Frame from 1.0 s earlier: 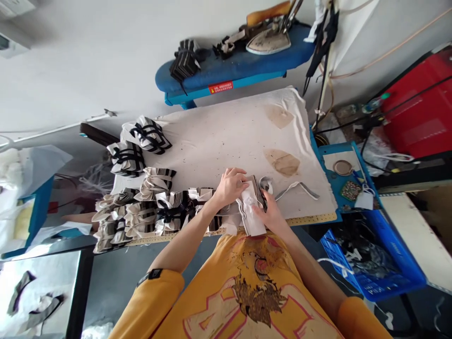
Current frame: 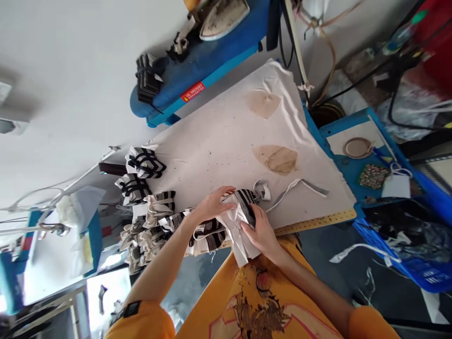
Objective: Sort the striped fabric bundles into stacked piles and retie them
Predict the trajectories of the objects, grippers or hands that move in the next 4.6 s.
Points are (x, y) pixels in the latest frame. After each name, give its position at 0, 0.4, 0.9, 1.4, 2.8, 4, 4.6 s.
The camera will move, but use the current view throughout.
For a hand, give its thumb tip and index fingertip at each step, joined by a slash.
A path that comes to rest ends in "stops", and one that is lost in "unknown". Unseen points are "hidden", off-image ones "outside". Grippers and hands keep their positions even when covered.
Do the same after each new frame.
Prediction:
striped fabric stack with white paper cover: (240, 222) (246, 217) (244, 216) (244, 214) (245, 215) (269, 275) (276, 269)
left hand: (237, 204)/(236, 189) (237, 211)/(241, 191) (237, 217)/(242, 192) (238, 217)/(243, 193) (239, 217)/(246, 194) (252, 284)/(255, 234) (256, 260)/(242, 227)
right hand: (243, 221)/(249, 204) (242, 226)/(250, 207) (244, 231)/(252, 206) (244, 232)/(252, 206) (244, 232)/(252, 206) (304, 308)/(269, 237) (296, 300)/(271, 240)

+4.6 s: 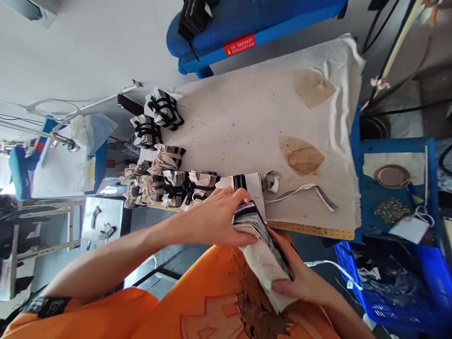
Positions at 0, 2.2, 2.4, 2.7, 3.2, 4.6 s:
striped fabric stack with white paper cover: (263, 254) (249, 152) (251, 151) (252, 150) (256, 137) (260, 139)
thick black and grey striped fabric stack: (227, 186) (227, 186) (227, 186) (227, 186) (227, 186) (234, 198)
left hand: (253, 240)/(248, 206) (217, 187)/(220, 155) (220, 183)/(223, 150) (223, 178)/(227, 147) (229, 159)/(233, 140) (230, 193)/(245, 171)
right hand: (273, 286)/(266, 228) (260, 7)/(260, 54) (241, 47)/(251, 63) (252, 32)/(262, 52) (270, 67)/(273, 75) (233, 212)/(241, 189)

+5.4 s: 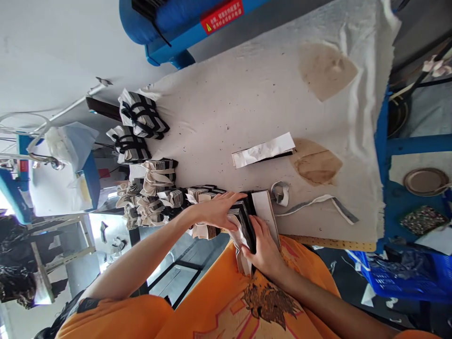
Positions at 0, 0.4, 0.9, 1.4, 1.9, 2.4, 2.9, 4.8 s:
thick black and grey striped fabric stack: (244, 229) (242, 228) (239, 241) (236, 243) (226, 311) outside (202, 329) outside
left hand: (238, 231)/(248, 197) (236, 239)/(244, 205) (230, 252)/(242, 219) (228, 256)/(244, 211) (217, 319)/(240, 298) outside outside/(181, 296) (242, 331)/(251, 261)
right hand: (246, 245)/(249, 216) (245, 247)/(251, 213) (249, 218)/(243, 207) (237, 258)/(236, 220) (252, 309)/(237, 265) (257, 303)/(241, 274) outside/(229, 268) outside/(302, 322)

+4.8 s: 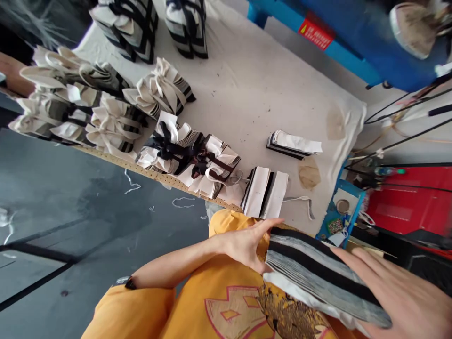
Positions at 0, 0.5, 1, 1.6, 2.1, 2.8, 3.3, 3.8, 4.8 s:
thick black and grey striped fabric stack: (321, 278) (276, 134) (236, 117) (225, 133) (231, 123) (236, 128) (236, 128) (229, 137) (227, 139)
pale paper cover strip: hidden hidden hidden (237, 185) (237, 185) (245, 211) (244, 160) (235, 121) hidden
left hand: (266, 277)/(283, 217) (239, 150)/(257, 93) (218, 125)/(227, 96) (203, 135)/(217, 119) (224, 172)/(225, 172) (237, 216)/(241, 217) (229, 142)/(228, 149) (225, 109)/(229, 116) (215, 143)/(235, 120)
right hand: (362, 302)/(336, 253) (292, 156)/(290, 117) (252, 129)/(248, 108) (239, 149)/(240, 130) (240, 132)/(242, 117) (272, 182)/(261, 174) (254, 155)/(254, 168) (254, 124)/(248, 129) (235, 152)/(236, 126)

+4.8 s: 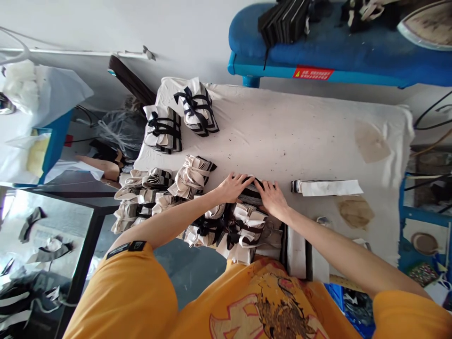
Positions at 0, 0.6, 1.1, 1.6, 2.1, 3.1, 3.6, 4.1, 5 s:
striped fabric stack with white paper cover: (328, 188) (328, 188) (328, 188) (328, 188) (328, 188) (328, 188) (328, 188) (328, 188) (317, 185)
thick black and grey striped fabric stack: (250, 192) (250, 188) (271, 189) (329, 215) (322, 198) (340, 207) stops
paired fabric stacks with white covers: (305, 254) (305, 254) (305, 254) (305, 254) (305, 254) (303, 246) (293, 244) (302, 252) (301, 248)
left hand: (241, 201)/(253, 177) (238, 196)/(248, 172) (254, 192)/(254, 163) (315, 211)/(290, 190) (308, 192)/(286, 180) (302, 234)/(286, 219) (294, 230)/(286, 224) (293, 231)/(281, 216) (304, 183)/(293, 175)
right hand: (261, 204)/(256, 180) (264, 201)/(257, 177) (295, 203)/(284, 170) (356, 216)/(351, 197) (348, 197)/(341, 187) (313, 248)/(308, 231) (300, 245)/(299, 229) (330, 250)/(326, 234) (338, 194)/(335, 180)

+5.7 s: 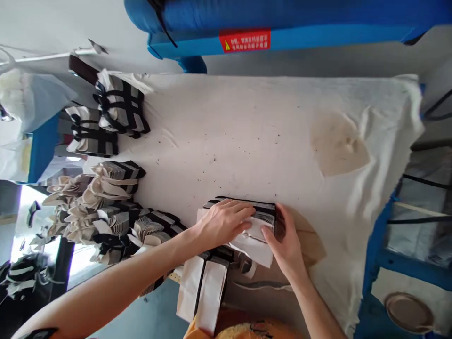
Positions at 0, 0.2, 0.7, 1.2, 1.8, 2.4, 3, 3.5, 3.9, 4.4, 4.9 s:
striped fabric stack with white paper cover: (247, 217) (251, 217) (253, 215) (255, 214) (255, 215) (253, 220) (247, 223) (238, 215) (321, 117) (353, 102) (362, 99)
left hand: (251, 223)/(255, 214) (253, 222)/(258, 210) (256, 221)/(266, 208) (257, 219)/(268, 209) (249, 218)/(267, 214) (245, 219)/(265, 218) (243, 231)/(256, 210) (210, 221)/(220, 203) (288, 113)/(279, 108) (327, 93)/(310, 96) (332, 112)/(339, 78)
right hand: (263, 226)/(276, 204) (263, 229)/(278, 205) (263, 228)/(279, 203) (263, 229)/(281, 202) (265, 233)/(279, 205) (267, 237)/(268, 214) (265, 234)/(267, 219) (261, 225)/(266, 212) (367, 116)/(362, 126) (392, 94)/(392, 102) (398, 96)/(392, 106)

